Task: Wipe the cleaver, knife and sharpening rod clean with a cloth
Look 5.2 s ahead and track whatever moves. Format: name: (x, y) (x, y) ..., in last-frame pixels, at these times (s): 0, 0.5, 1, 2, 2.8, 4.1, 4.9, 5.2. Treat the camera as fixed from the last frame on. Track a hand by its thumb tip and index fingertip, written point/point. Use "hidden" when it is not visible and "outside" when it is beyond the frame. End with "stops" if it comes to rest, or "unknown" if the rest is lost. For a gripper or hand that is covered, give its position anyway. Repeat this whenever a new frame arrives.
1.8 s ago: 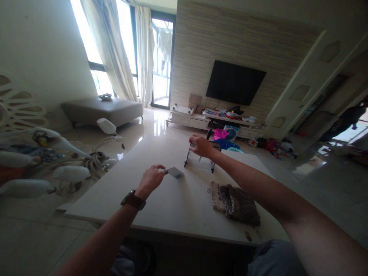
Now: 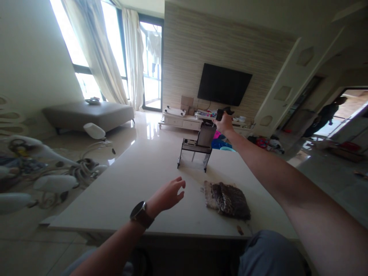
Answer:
steel cleaver with black handle: (208, 131) (204, 148) (204, 152) (224, 156) stops
brown patterned cloth: (228, 200) (228, 200) (228, 200) (217, 193) (223, 194) (225, 205) (231, 192) (230, 194)
left hand: (183, 193)/(185, 192) (182, 193)/(184, 193) (185, 194)/(186, 194) (194, 202)/(193, 202) (199, 215)/(206, 207) (209, 227)/(214, 228) (219, 196)/(215, 191) (219, 197)/(215, 188)
right hand: (211, 119)/(217, 114) (204, 136)/(209, 132) (204, 142)/(209, 138) (214, 205)/(215, 192) (244, 188)/(245, 188) (255, 210)/(255, 209) (219, 198)/(216, 193) (222, 184)/(222, 185)

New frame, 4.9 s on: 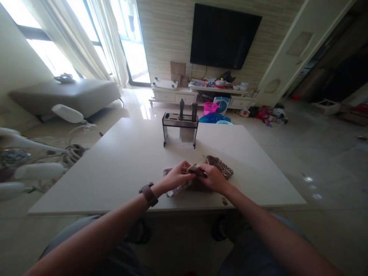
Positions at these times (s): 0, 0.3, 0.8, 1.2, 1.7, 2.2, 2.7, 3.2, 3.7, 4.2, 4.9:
brown patterned cloth: (202, 173) (201, 176) (192, 181) (188, 179) (200, 161) (202, 165) (207, 169) (200, 172) (203, 158) (191, 143) (189, 179)
left hand: (194, 176)/(190, 171) (192, 179)/(191, 168) (189, 163)/(191, 152) (187, 154)/(187, 152) (191, 163)/(190, 150) (190, 154)/(191, 156) (190, 157)/(188, 160) (180, 151)/(183, 153) (167, 143)/(176, 136) (154, 138)/(162, 135) (170, 161)/(176, 157)
right hand: (196, 178)/(193, 173) (201, 163)/(202, 163) (189, 177)/(188, 178) (190, 165)/(193, 168) (207, 139)/(215, 143) (217, 137)/(227, 138) (228, 133)/(238, 133) (229, 146)/(232, 141) (239, 127)/(249, 122) (235, 142)/(240, 138) (216, 165)/(217, 161)

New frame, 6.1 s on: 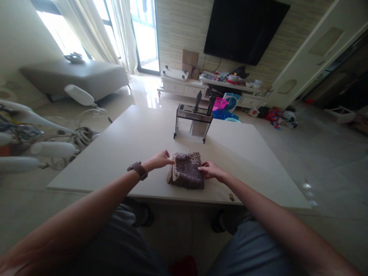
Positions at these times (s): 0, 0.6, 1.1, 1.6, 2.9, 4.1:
brown patterned cloth: (187, 170) (184, 170) (183, 169) (183, 170) (200, 159) (201, 159)
left hand: (177, 165)/(170, 163) (172, 171)/(173, 160) (173, 166)/(178, 159) (177, 180)/(176, 157) (191, 155)/(193, 150) (189, 138)/(186, 136)
right hand: (196, 169)/(200, 169) (191, 171)/(198, 170) (187, 176)/(195, 170) (189, 176)/(190, 169) (206, 157)/(200, 156) (210, 152)/(202, 152)

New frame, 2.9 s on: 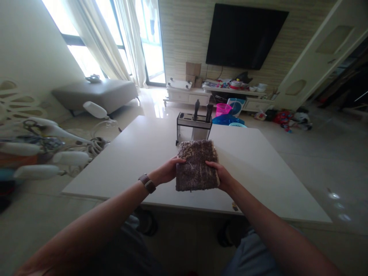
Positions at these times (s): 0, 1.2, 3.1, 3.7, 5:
brown patterned cloth: (197, 166) (198, 165) (197, 163) (207, 150) (217, 149)
sharpening rod with black handle: (195, 118) (195, 118) (194, 167) (202, 147) (214, 148)
left hand: (187, 162)/(189, 157) (185, 145)/(183, 143) (175, 140)/(175, 141) (178, 153)/(173, 153) (201, 166)/(197, 169)
right hand: (203, 163)/(197, 162) (207, 159)/(199, 159) (205, 157)/(199, 158) (227, 146)/(215, 144) (216, 153)/(211, 150)

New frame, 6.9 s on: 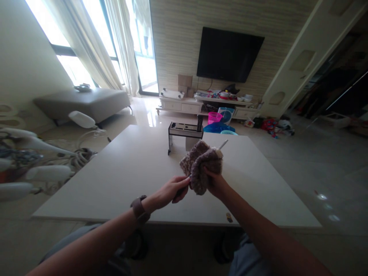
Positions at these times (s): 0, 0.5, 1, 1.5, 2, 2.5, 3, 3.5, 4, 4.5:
brown patterned cloth: (201, 165) (218, 154) (221, 155) (198, 169) (226, 152) (203, 164) (205, 164) (235, 149) (209, 160) (200, 167)
sharpening rod with black handle: (202, 166) (201, 171) (194, 161) (200, 170) (199, 173) (202, 162) (205, 166) (202, 167) (199, 163) (201, 167)
left hand: (191, 178)/(188, 189) (191, 180)/(185, 190) (184, 174)/(180, 184) (191, 184)/(184, 188) (187, 179)/(181, 191) (190, 177)/(188, 182) (193, 182)/(192, 183) (188, 181)/(186, 182) (191, 175)/(190, 182) (192, 184)/(188, 188)
right hand: (201, 167)/(201, 159) (217, 152)/(217, 148) (219, 154)/(217, 151) (196, 169)/(200, 160) (226, 150)/(226, 146) (201, 166)/(203, 158) (202, 166)/(207, 156) (234, 146)/(233, 143) (208, 160)/(205, 157) (197, 169)/(202, 158)

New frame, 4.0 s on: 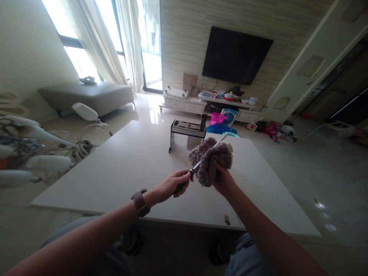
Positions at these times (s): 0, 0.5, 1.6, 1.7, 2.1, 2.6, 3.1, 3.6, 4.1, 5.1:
brown patterned cloth: (211, 160) (201, 167) (227, 160) (220, 164) (200, 175) (200, 177) stops
sharpening rod with black handle: (201, 162) (203, 166) (196, 170) (195, 164) (201, 174) (203, 176) stops
left hand: (193, 174)/(191, 181) (193, 183)/(188, 187) (185, 179)/(184, 187) (183, 177)/(183, 186) (190, 185)/(185, 197) (190, 191)/(188, 200) stops
right hand: (211, 160)/(208, 157) (199, 168)/(204, 157) (226, 159)/(227, 155) (221, 163)/(221, 158) (197, 179)/(199, 169) (197, 179)/(203, 169) (196, 180)/(201, 171) stops

